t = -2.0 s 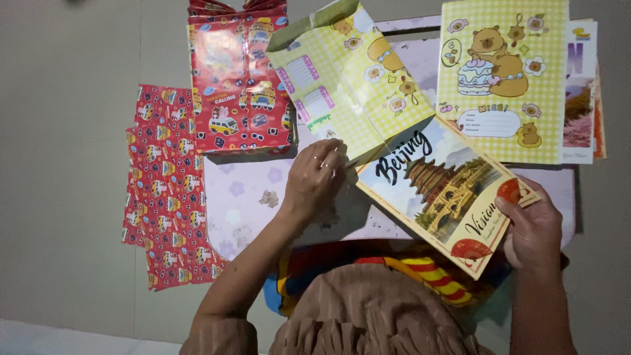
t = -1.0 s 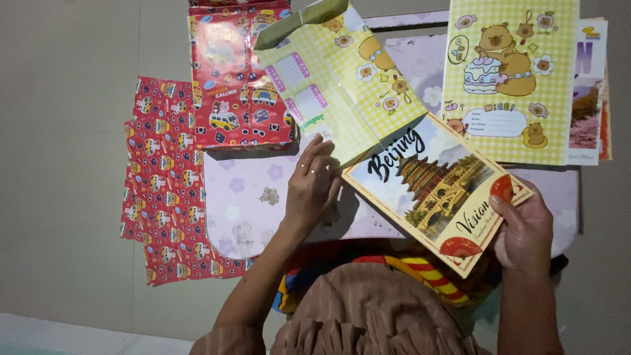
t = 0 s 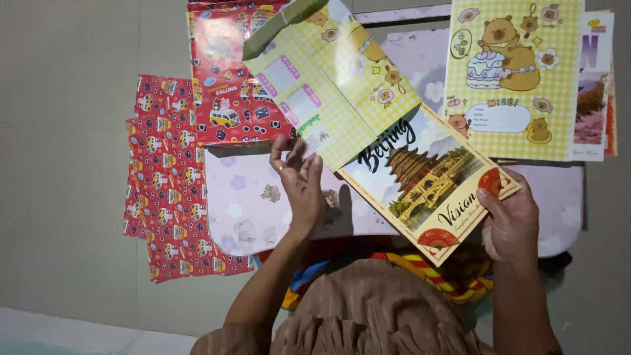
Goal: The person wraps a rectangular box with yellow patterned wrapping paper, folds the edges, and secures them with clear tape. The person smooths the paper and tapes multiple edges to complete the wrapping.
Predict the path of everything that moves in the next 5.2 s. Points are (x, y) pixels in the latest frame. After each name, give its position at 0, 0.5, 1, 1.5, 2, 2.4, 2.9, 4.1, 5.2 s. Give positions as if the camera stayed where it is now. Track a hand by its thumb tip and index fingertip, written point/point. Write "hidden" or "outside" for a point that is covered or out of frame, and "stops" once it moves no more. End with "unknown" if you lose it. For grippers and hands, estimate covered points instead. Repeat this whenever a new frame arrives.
yellow gingham paper wrapper: (333, 85) (346, 84) (383, 85) (337, 90) (377, 111) (383, 132) (385, 138) (386, 141) (374, 173)
Beijing Vision notebook: (427, 179) (437, 173) (464, 175) (423, 168) (431, 188) (432, 191) hidden hidden hidden
left hand: (319, 158)/(282, 135) (337, 159)/(299, 129) (369, 173)/(336, 136) (334, 141)/(331, 133) (365, 166)/(364, 163) (373, 177)/(374, 170) (384, 186)/(384, 185) (386, 189)/(389, 190) (324, 151)/(317, 123)
right hand: (482, 191)/(493, 174) (496, 180)/(511, 161) (519, 189)/(537, 177) (471, 202)/(476, 168) (449, 195)/(457, 167) (446, 191)/(456, 170) (442, 187)/(454, 169) (437, 195)/(435, 173) (428, 272)/(430, 276)

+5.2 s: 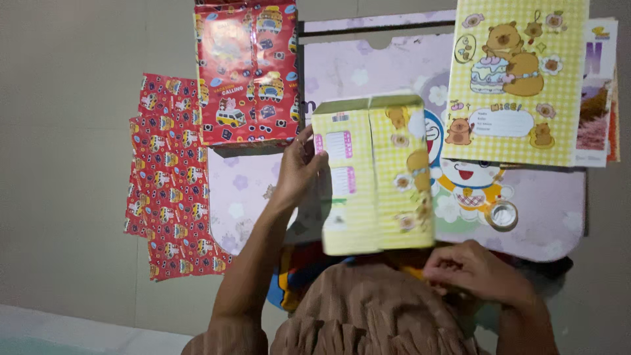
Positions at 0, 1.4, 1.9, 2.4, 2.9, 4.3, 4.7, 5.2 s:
yellow gingham paper wrapper: (375, 175) (379, 169) (379, 172) (377, 173) (378, 174) (386, 173) (390, 175) (390, 179)
left hand: (325, 152)/(318, 124) (338, 148)/(314, 112) (378, 143)/(365, 105) (371, 132)/(362, 101) (372, 130)/(362, 100) (349, 134)/(343, 116) (351, 136)/(340, 119) (346, 105)/(342, 110)
right hand: (428, 274)/(431, 279) (381, 251)/(383, 213) (378, 131)/(380, 102) (379, 117)/(381, 103) (374, 112)/(378, 104) (351, 111)/(356, 99) (347, 116)/(356, 106) (349, 125)/(355, 118)

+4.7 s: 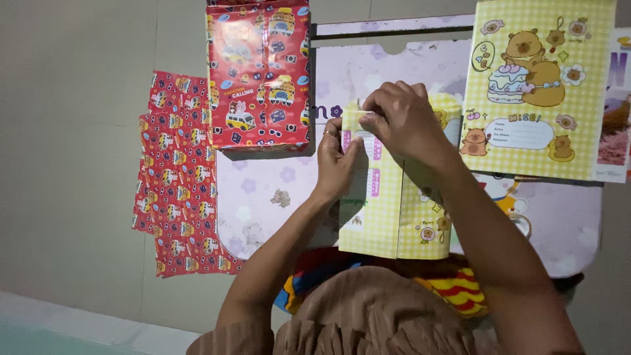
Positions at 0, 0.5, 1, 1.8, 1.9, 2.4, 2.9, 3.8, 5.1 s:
yellow gingham paper wrapper: (399, 179) (399, 183) (399, 180) (399, 182) (398, 182) (384, 151) (379, 149) (377, 146) (374, 166)
left hand: (360, 139)/(351, 122) (357, 109)/(353, 113) (361, 92)/(358, 86) (361, 122)/(349, 121) (358, 121)/(348, 117) (342, 78)/(338, 81) (347, 72)/(341, 65) (357, 86)/(344, 55) (343, 260)/(375, 213)
right hand: (359, 119)/(368, 110) (361, 129)/(366, 121) (362, 118)/(367, 115) (362, 120)/(365, 113) (367, 117)/(365, 107) (390, 92)/(403, 82) (395, 88)/(405, 87) (434, 76)/(443, 71) (436, 143)/(450, 138)

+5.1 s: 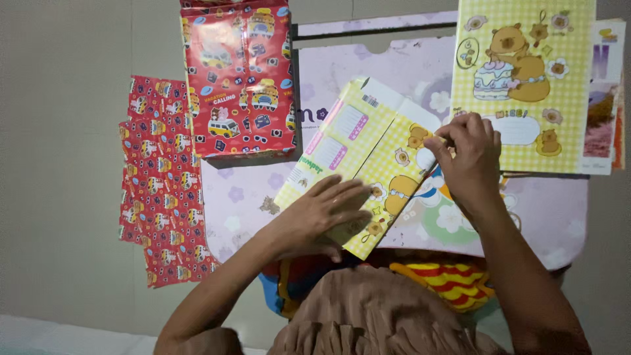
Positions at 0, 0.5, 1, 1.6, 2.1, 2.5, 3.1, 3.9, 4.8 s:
yellow gingham paper wrapper: (363, 168) (360, 161) (361, 160) (364, 176) (366, 178) (373, 192) (371, 191) (373, 199) (373, 189)
left hand: (334, 263)/(365, 215) (312, 227)/(331, 209) (315, 232)/(327, 223) (353, 241)/(365, 198) (350, 124)/(355, 98) (345, 132)/(339, 115) (353, 141)/(345, 120) (354, 145)/(362, 112) (340, 122)/(339, 108)
right hand: (423, 143)/(437, 137) (425, 145)/(436, 131) (419, 145)/(435, 128) (424, 151)/(432, 143) (423, 154)/(428, 150) (419, 150)/(425, 139) (414, 146)/(414, 126) (389, 139)/(391, 114) (403, 113)/(407, 107)

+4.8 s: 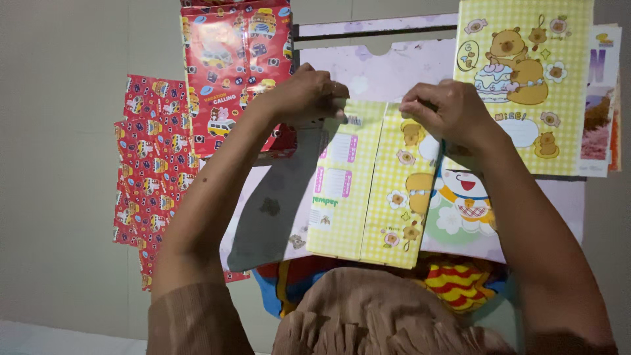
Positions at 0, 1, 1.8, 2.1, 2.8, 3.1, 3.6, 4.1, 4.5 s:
yellow gingham paper wrapper: (373, 183) (373, 171) (374, 174) (377, 172) (371, 169) (365, 169) (370, 168) (370, 163) (370, 143)
left hand: (341, 118)/(340, 105) (327, 122)/(326, 98) (343, 131)/(325, 108) (345, 135)/(326, 110) (364, 147)/(338, 106) (416, 185)/(411, 122) (417, 183)/(411, 123) (344, 256)/(359, 188) (341, 223)/(356, 182)
right hand: (403, 109)/(406, 104) (372, 151)/(369, 123) (325, 92)/(338, 92) (323, 89)/(336, 89) (382, 70)/(391, 59) (418, 122)/(433, 111) (435, 97)/(449, 91) (379, 246)/(378, 211) (387, 224)/(388, 194)

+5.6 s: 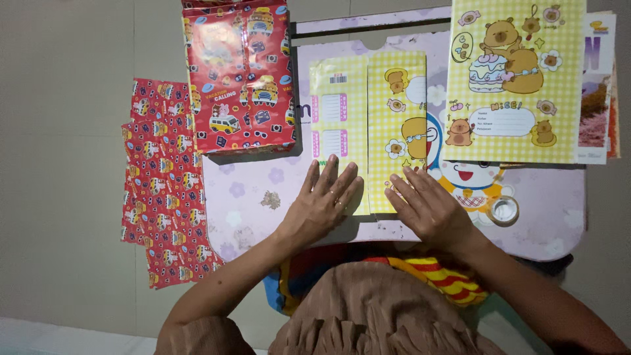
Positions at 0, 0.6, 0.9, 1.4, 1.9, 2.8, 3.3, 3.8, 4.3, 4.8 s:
yellow gingham paper wrapper: (369, 135) (369, 160) (367, 153) (367, 150) (369, 161) (375, 162) stops
left hand: (347, 214)/(358, 177) (344, 230)/(358, 202) (343, 226)/(357, 198) (334, 169)/(336, 136) (325, 132)/(326, 103) (349, 146)/(331, 106) (349, 141)/(329, 106) (347, 143)/(330, 104) (335, 127)/(335, 90) (328, 125)/(337, 89)
right hand: (399, 204)/(392, 186) (404, 234)/(393, 217) (414, 220)/(394, 198) (397, 189)/(395, 167) (352, 116)/(350, 98) (344, 88)/(353, 85) (335, 87)/(352, 81) (342, 82)/(348, 83) (349, 86)/(350, 76) (352, 93)/(356, 87)

